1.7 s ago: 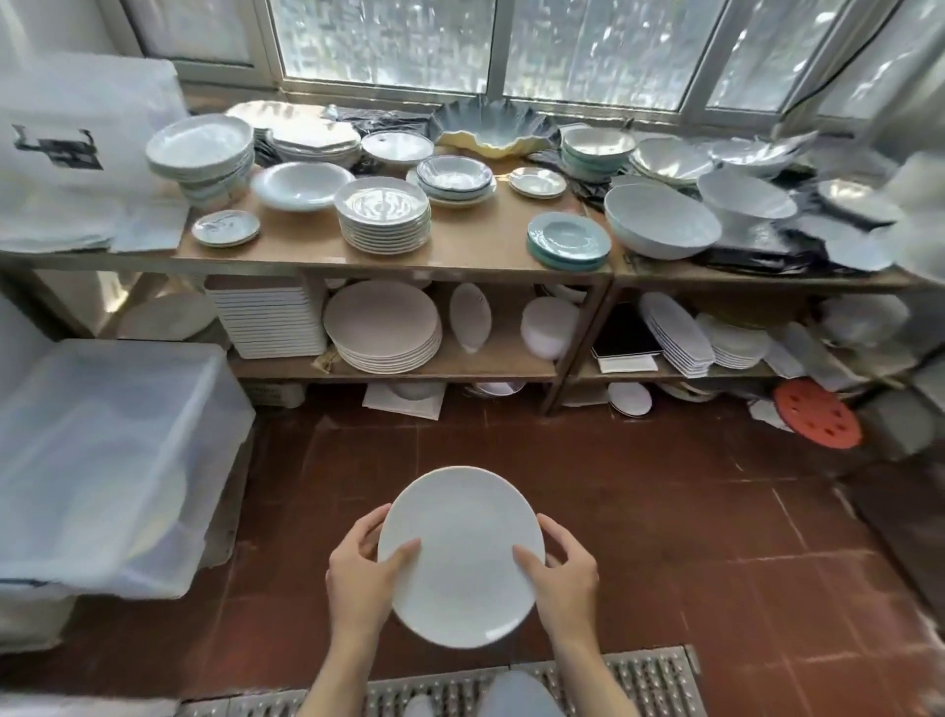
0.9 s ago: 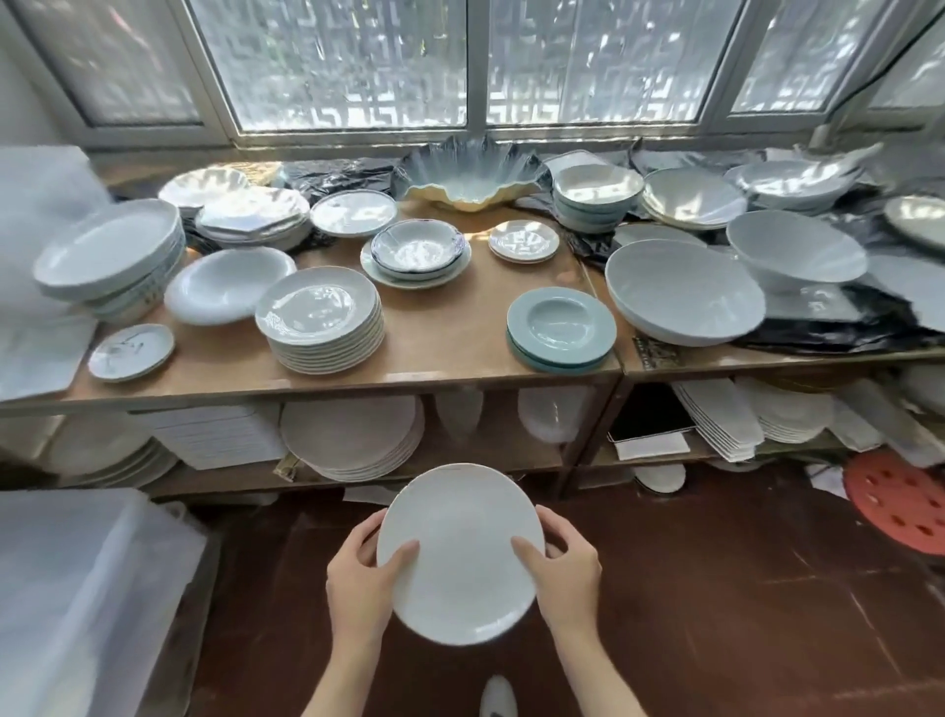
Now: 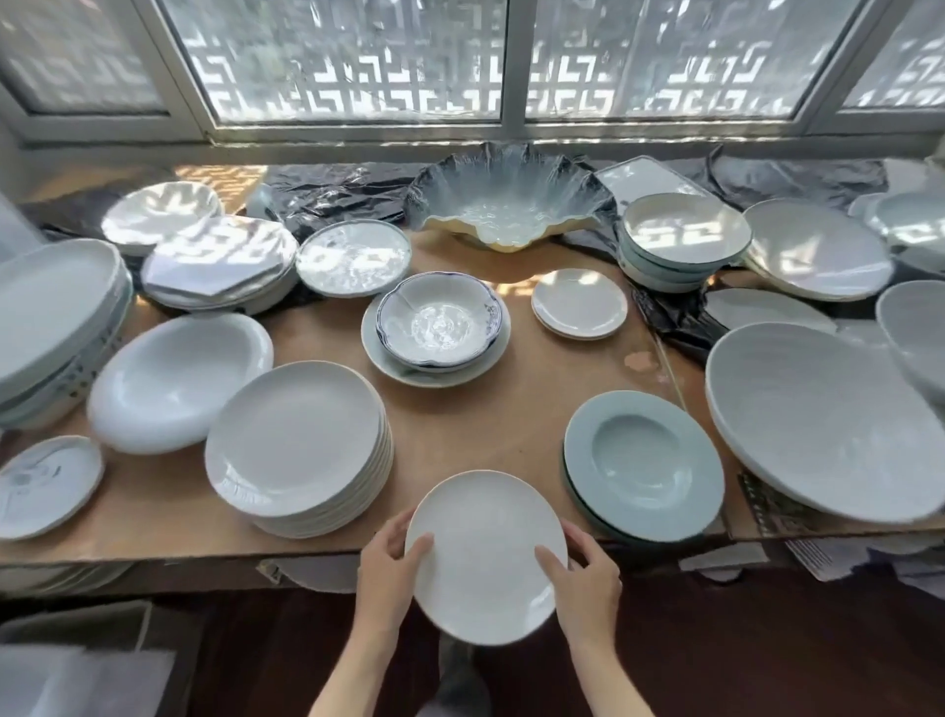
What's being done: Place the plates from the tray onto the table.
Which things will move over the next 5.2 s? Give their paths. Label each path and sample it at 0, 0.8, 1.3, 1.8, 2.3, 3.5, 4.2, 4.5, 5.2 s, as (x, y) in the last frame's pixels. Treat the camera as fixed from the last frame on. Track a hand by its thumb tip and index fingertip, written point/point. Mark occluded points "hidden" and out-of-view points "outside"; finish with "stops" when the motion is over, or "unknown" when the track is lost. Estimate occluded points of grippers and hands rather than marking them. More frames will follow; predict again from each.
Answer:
small stack of white plates: (486, 557) (472, 463) (473, 462) (476, 463) (476, 463) hidden hidden hidden hidden
left hand: (431, 544)/(423, 512) (440, 463)/(432, 431) (421, 470)/(425, 442) (422, 596)/(431, 574) outside unknown
right hand: (541, 555)/(556, 523) (513, 461)/(529, 441) (517, 467)/(528, 439) (519, 560)/(512, 540) outside unknown

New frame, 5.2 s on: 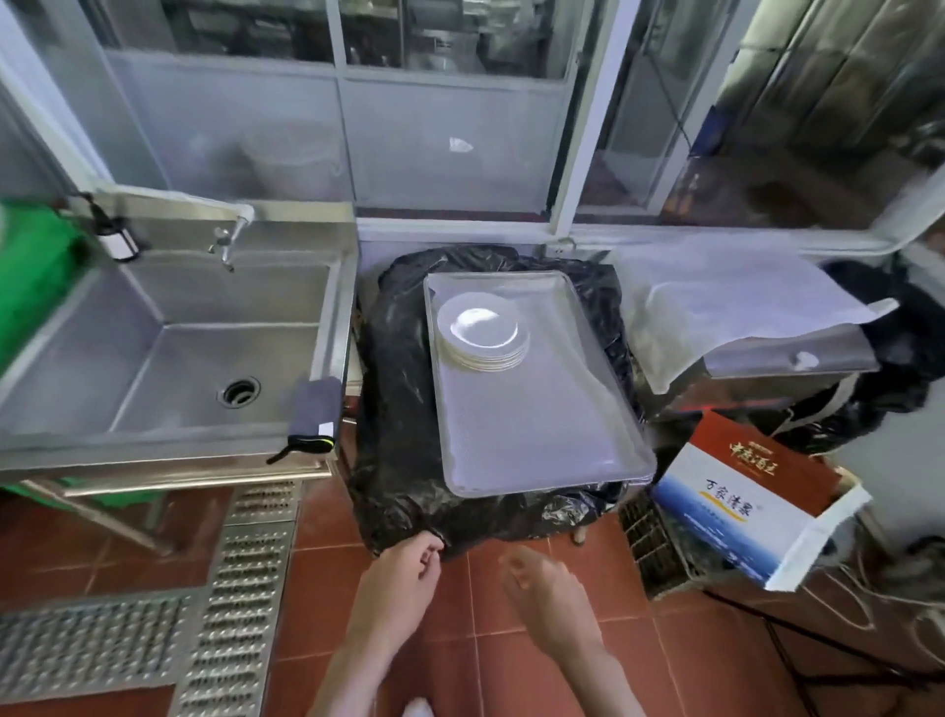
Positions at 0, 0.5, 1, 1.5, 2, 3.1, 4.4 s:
small stack of white plates: (481, 324) (481, 324) (481, 324) (483, 326) (483, 330) (494, 349) outside
left hand: (434, 552)/(444, 546) (449, 448)/(459, 445) (459, 357)/(455, 353) (459, 319)/(444, 312) (452, 322)/(449, 314) (461, 332)/(462, 314) outside
right hand: (507, 575)/(502, 565) (511, 452)/(503, 448) (520, 366)/(523, 352) (512, 331)/(530, 318) (516, 326)/(525, 318) (537, 353)/(539, 337) outside

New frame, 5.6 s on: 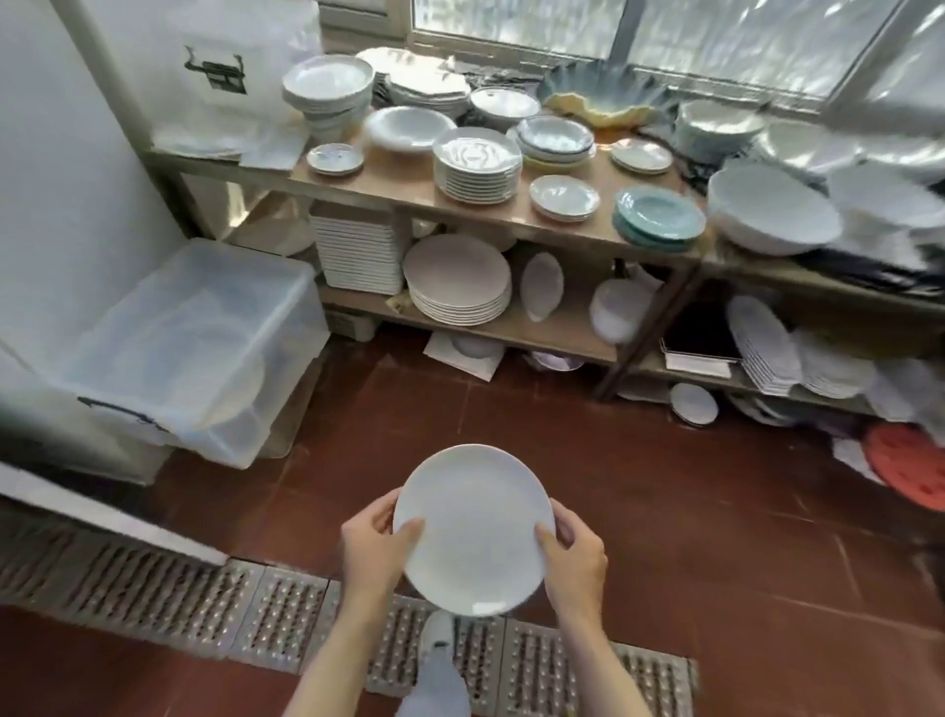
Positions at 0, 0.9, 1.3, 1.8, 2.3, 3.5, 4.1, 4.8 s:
small stack of white plates: (472, 528) (607, 313) (615, 267) (582, 216) (568, 188) stops
left hand: (419, 528)/(408, 494) (574, 302)/(567, 281) (586, 260)/(583, 238) (561, 203)/(549, 192) (544, 174)/(537, 165) (543, 179)/(537, 172) (534, 182)/(538, 185) (534, 278)/(536, 275)
right hand: (538, 532)/(542, 500) (654, 317)/(654, 302) (658, 272)/(657, 260) (620, 219)/(620, 212) (600, 188)/(603, 186) (597, 190)/(598, 187) (602, 196)/(598, 201) (587, 257)/(578, 259)

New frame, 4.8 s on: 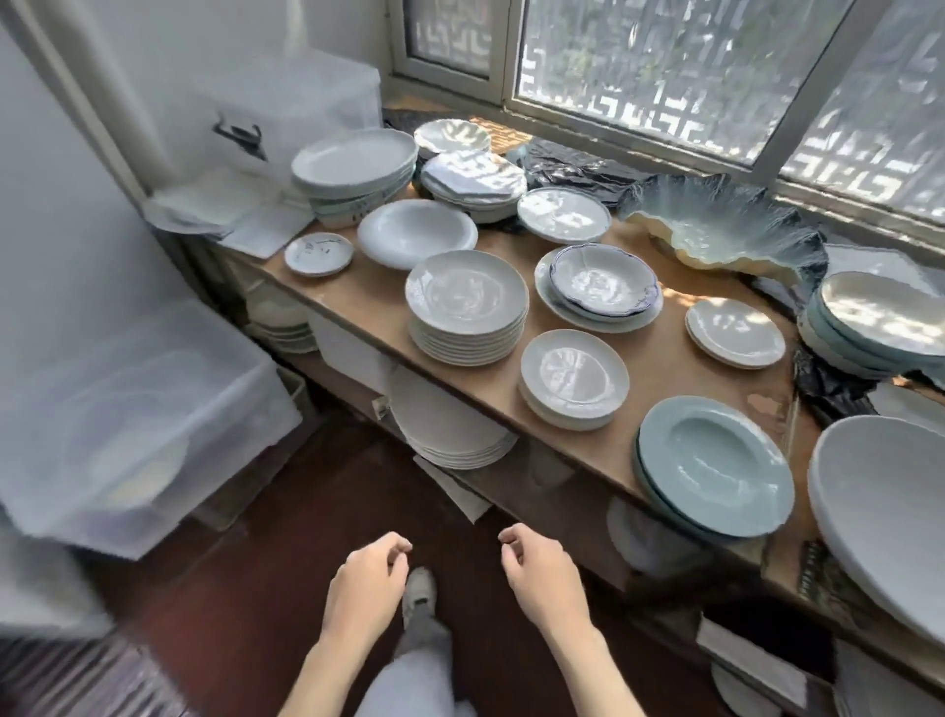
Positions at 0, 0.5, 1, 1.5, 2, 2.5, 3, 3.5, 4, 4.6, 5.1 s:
left hand: (400, 559)/(410, 551) outside outside unknown
right hand: (506, 547)/(500, 536) (218, 710)/(213, 700) outside unknown

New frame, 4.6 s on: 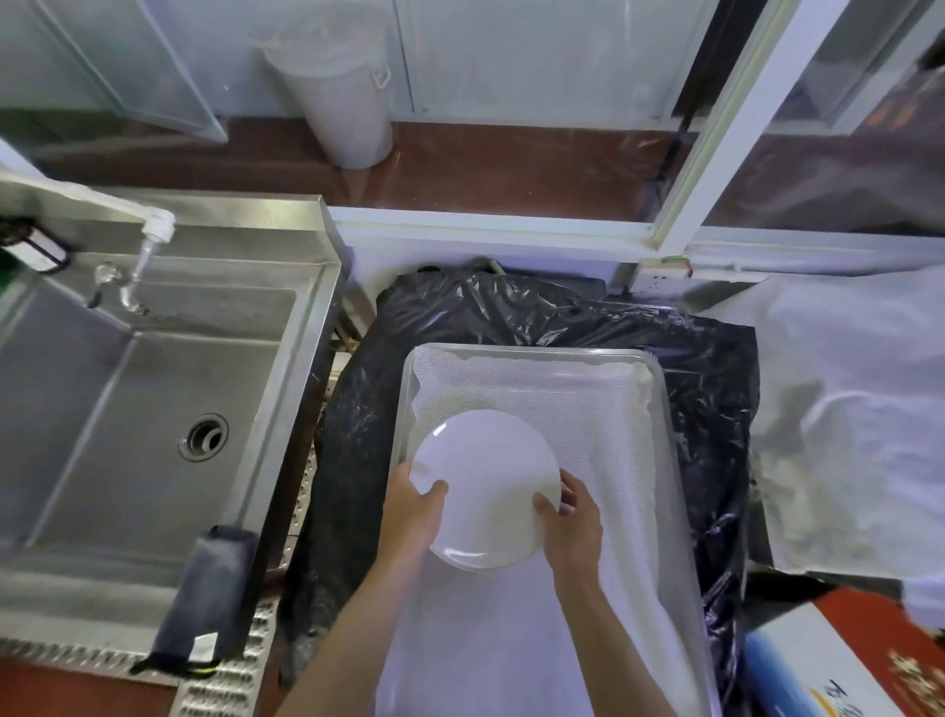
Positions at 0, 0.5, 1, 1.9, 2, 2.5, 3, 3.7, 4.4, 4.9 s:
small stack of white plates: (486, 489) (498, 523) (532, 686) outside outside hidden hidden hidden hidden hidden
left hand: (440, 485)/(422, 465) (446, 516)/(433, 495) (473, 634)/(465, 618) outside outside unknown
right hand: (538, 498)/(554, 471) (560, 541)/(582, 509) outside outside unknown

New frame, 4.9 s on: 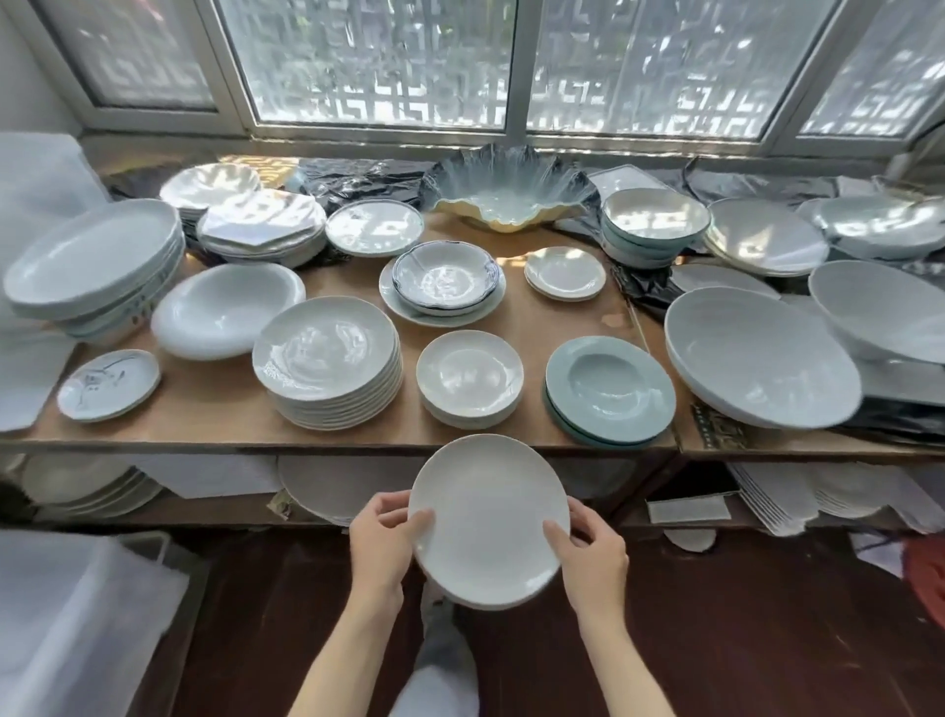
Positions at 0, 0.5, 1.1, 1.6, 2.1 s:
small stack of white plates: (489, 520) (470, 403) (468, 365) stops
left hand: (432, 519)/(418, 504) (424, 391)/(415, 381) (427, 357)/(423, 350) (425, 351)/(421, 343) (426, 353)/(420, 340)
right hand: (546, 528)/(560, 500) (518, 413)/(531, 398) (511, 372)/(520, 360) stops

